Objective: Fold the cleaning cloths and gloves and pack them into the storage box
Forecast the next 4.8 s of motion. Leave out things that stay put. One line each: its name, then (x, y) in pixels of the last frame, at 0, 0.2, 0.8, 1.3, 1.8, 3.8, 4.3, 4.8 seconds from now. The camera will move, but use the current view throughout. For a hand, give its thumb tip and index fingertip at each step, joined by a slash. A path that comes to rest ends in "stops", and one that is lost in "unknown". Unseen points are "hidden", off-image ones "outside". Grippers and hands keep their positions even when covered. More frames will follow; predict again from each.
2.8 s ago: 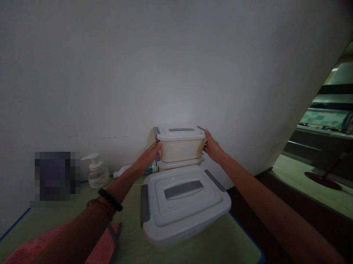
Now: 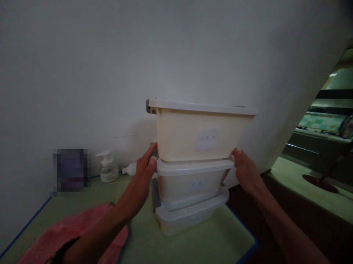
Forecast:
cream storage box with white lid and grey latches: (201, 131) (199, 132) (200, 128) (192, 123) (191, 123) (108, 159) (90, 202) (79, 205)
cream storage box with white lid and grey latches: (192, 181) (191, 181) (194, 175) (187, 165) (189, 161) (181, 157) stops
left hand: (153, 157)/(154, 145) (159, 172)/(149, 150) (173, 198)/(156, 166) (169, 165)/(163, 149) (169, 164)/(151, 136) (45, 156)/(77, 143) (55, 195)/(59, 194) (40, 193)/(54, 195)
right hand: (237, 151)/(223, 156) (244, 151)/(222, 148) (235, 158)/(216, 156) (223, 144)/(213, 143) (226, 131)/(211, 133) (164, 144)/(159, 147) (133, 180)/(139, 188) (137, 176)/(147, 186)

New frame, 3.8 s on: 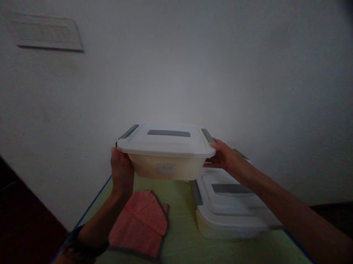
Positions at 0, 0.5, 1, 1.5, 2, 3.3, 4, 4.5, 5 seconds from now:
cream storage box with white lid and grey latches: (165, 151) (157, 181) (150, 180) (151, 188) (149, 188) (131, 184) stops
cream storage box with white lid and grey latches: (234, 204) (234, 204) (234, 204) (234, 204) (234, 204) (242, 200) (244, 195) (252, 152) (243, 131)
left hand: (116, 142)/(134, 134) (118, 173)/(119, 173) (111, 170)/(118, 173) (115, 172)/(121, 176) (114, 172)/(113, 168) (215, 232)/(217, 192) (210, 209)/(203, 170) (213, 153)/(203, 136) (222, 141)/(199, 125)
right hand: (209, 141)/(202, 145) (175, 174)/(180, 183) (177, 170)/(186, 182) (181, 174)/(185, 181) (183, 177)/(183, 180) (276, 190)/(263, 179) (296, 189)/(274, 175) (340, 146)/(289, 136) (325, 124)/(279, 112)

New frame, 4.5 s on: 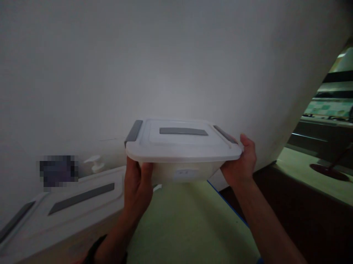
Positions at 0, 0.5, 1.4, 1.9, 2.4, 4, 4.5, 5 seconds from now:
cream storage box with white lid and grey latches: (184, 150) (180, 130) (180, 133) (179, 139) (179, 141) (183, 141) stops
left hand: (148, 157)/(143, 140) (166, 141)/(147, 128) (169, 152)/(158, 139) (170, 152)/(158, 140) (173, 157)/(158, 146) (177, 163)/(164, 147) (178, 163)/(164, 146) (175, 164)/(164, 152)
right hand: (241, 134)/(216, 129) (233, 117)/(208, 110) (197, 134)/(198, 128) (192, 138)/(192, 132) (191, 142)/(191, 137) (194, 144)/(195, 139) (196, 144)/(196, 140) (194, 150)/(196, 145)

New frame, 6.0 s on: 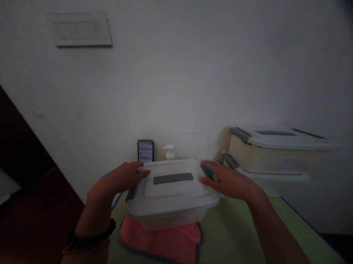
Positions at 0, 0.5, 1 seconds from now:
cream storage box with white lid and grey latches: (173, 192) (180, 194) (179, 193)
left hand: (150, 170)/(145, 167) (153, 170)/(155, 164) (151, 170)/(156, 168)
right hand: (200, 178)/(199, 165) (211, 176)/(209, 175) (210, 169)/(210, 174)

